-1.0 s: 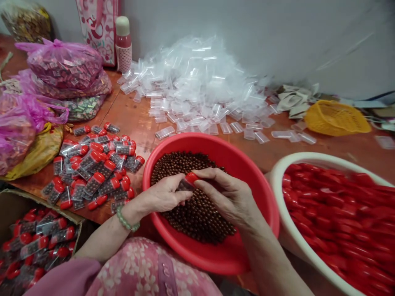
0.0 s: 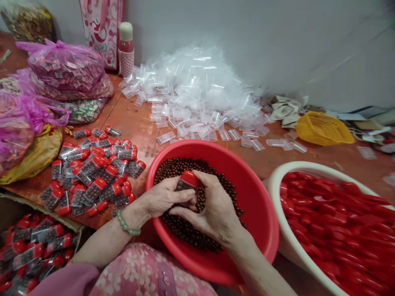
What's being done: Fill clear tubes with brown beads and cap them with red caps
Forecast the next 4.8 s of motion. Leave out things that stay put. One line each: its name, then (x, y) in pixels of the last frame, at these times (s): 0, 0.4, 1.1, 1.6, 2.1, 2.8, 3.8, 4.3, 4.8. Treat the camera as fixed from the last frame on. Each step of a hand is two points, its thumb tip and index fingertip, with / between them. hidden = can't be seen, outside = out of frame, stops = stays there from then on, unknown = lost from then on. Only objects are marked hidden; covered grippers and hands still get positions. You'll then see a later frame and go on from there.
clear plastic tube: (185, 188) (185, 190) (179, 200) hidden hidden hidden hidden hidden hidden
red cap: (189, 178) (189, 180) (181, 187) (157, 166) hidden hidden hidden hidden hidden
clear plastic tube: hidden hidden hidden hidden hidden hidden (202, 175) (202, 182) (202, 188)
clear plastic tube: hidden hidden hidden hidden hidden hidden (207, 189) (210, 210) (212, 206)
left hand: (201, 194)/(193, 198) (201, 197)/(193, 201) (182, 175)/(187, 189) (153, 163)/(156, 169) (152, 143)/(149, 141) (167, 124)/(167, 117) (216, 191)/(211, 176) (181, 178)/(179, 179) (181, 197)/(180, 199)
right hand: (176, 201)/(190, 173) (177, 195)/(186, 174) (172, 202)/(177, 183) (176, 199)/(173, 182) (191, 190)/(186, 188) (214, 174)/(207, 167) (198, 194)/(196, 189) (220, 215)/(215, 215) (201, 216)/(195, 214)

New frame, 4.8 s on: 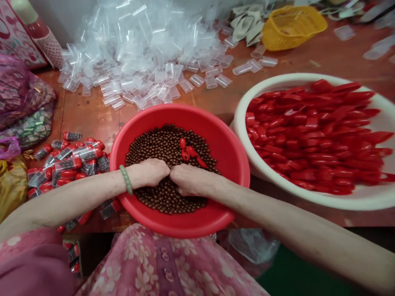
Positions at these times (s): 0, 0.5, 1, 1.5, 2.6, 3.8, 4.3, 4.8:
clear plastic tube: (162, 164) (168, 167) (156, 162) (150, 166) (145, 158) (140, 154) stops
clear plastic tube: (183, 173) (181, 170) hidden hidden hidden hidden hidden (158, 188)
left hand: (158, 176)/(159, 178) (170, 180)/(173, 168) (164, 177)/(165, 162) (160, 181)/(160, 163) (154, 171)/(155, 148) (147, 166)/(148, 144) (149, 168)/(149, 146) (149, 166)/(153, 151)
right hand: (181, 185)/(176, 185) (183, 177)/(177, 170) (175, 185)/(159, 179) (165, 187)/(149, 177) (181, 148)/(177, 147) (169, 156)/(166, 158) (172, 162)/(164, 163) (150, 140)/(147, 139)

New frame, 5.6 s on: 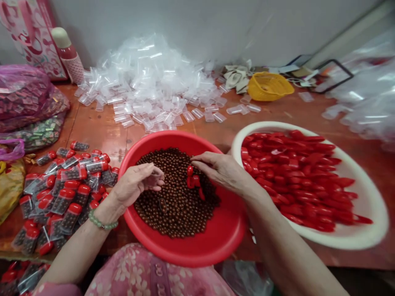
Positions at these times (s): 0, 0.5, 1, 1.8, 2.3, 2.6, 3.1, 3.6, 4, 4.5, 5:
clear plastic tube: (152, 178) (152, 177) (151, 180) (147, 171) (147, 173) (144, 170) (147, 172) (147, 173) (148, 176) (145, 176) (143, 177)
red cap: (190, 174) (192, 180) (190, 166) (160, 157) (170, 162) (165, 165) (164, 172) (153, 162) (149, 169) (148, 168) (145, 168)
left hand: (156, 167)/(162, 175) (156, 172)/(165, 172) (152, 162)/(165, 173) (159, 173)/(160, 169) (157, 172)/(157, 169) (157, 170)/(154, 167) (160, 175)/(159, 172) (165, 181)/(163, 175) (164, 183)/(162, 179) (160, 175)/(159, 180) (154, 176)/(155, 181)
right hand: (194, 163)/(188, 164) (189, 174)/(190, 173) (187, 161)/(191, 154) (162, 150)/(162, 141) (176, 162)/(175, 151) (171, 167)/(166, 157) (159, 178)/(155, 165) (156, 169)/(148, 157) (155, 172)/(142, 165) (145, 196)/(140, 162) (146, 186)/(138, 161)

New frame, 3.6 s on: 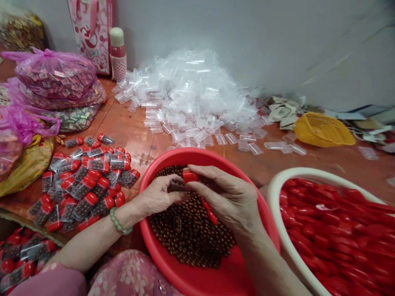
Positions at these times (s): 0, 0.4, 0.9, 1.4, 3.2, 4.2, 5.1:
clear plastic tube: (177, 224) (177, 224) (177, 224) (177, 224) (177, 224) (187, 214) (186, 206)
red cap: (190, 176) (183, 181) (179, 179) (177, 179) hidden hidden hidden
left hand: (198, 198)/(195, 192) (195, 200)/(192, 196) (197, 192)/(188, 195) (193, 191)/(185, 195) (81, 157)/(81, 152) (201, 230)/(209, 217) (201, 227)/(198, 209)
right hand: (190, 183)/(187, 169) (188, 186)/(177, 175) (168, 207)/(172, 170) (171, 196)/(174, 170) (190, 205)/(185, 204) (200, 230)/(202, 223) (199, 226)/(198, 209)

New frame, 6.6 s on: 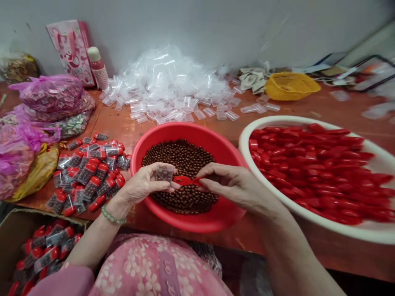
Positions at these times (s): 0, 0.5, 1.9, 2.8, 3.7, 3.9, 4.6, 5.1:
clear plastic tube: (164, 174) (163, 173) (169, 183) (173, 181) (169, 180) (167, 182) (168, 180) (168, 184)
red cap: (186, 181) (179, 180) (169, 166) (170, 166) (166, 169) (163, 170) (165, 164) (163, 167)
left hand: (176, 185)/(175, 171) (177, 186)/(174, 175) (169, 177)/(173, 183) (180, 182)/(179, 180) (176, 175)/(177, 182) (173, 172)/(173, 186) (160, 156)/(173, 184) (159, 152)/(178, 182)
right hand: (199, 180)/(197, 181) (186, 181)/(178, 182) (174, 171)/(171, 168) (178, 171)/(175, 168) (173, 182)/(170, 172) (171, 182)/(165, 174) (162, 188)/(164, 155) (158, 186)/(160, 160)

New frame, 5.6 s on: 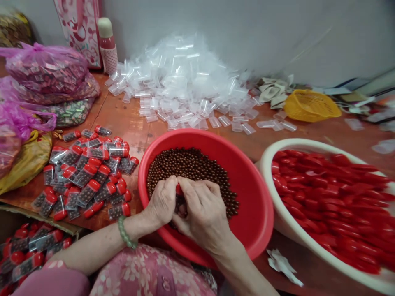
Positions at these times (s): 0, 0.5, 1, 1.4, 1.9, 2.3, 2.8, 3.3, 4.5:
clear plastic tube: hidden hidden hidden hidden (169, 125) (189, 164) (190, 151) (184, 153) (190, 190)
clear plastic tube: hidden hidden hidden hidden hidden (196, 169) (202, 161) (201, 170) (199, 192)
clear plastic tube: hidden hidden hidden hidden hidden hidden (192, 147) hidden (177, 160)
left hand: (180, 188)/(183, 188) (119, 163)/(124, 163) (154, 127)/(150, 113) (159, 123)/(153, 118) (177, 129)/(172, 127) (207, 164)/(197, 164) (206, 163)/(194, 157) (197, 165)/(187, 159) (190, 203)/(194, 194)
right hand: (172, 203)/(174, 180) (174, 199)/(172, 179) (180, 200)/(174, 188) (183, 196)/(178, 185) (215, 171)/(215, 149) (197, 174)/(193, 168) (195, 169)/(189, 162) (201, 177)/(197, 170) (196, 200)/(192, 193)

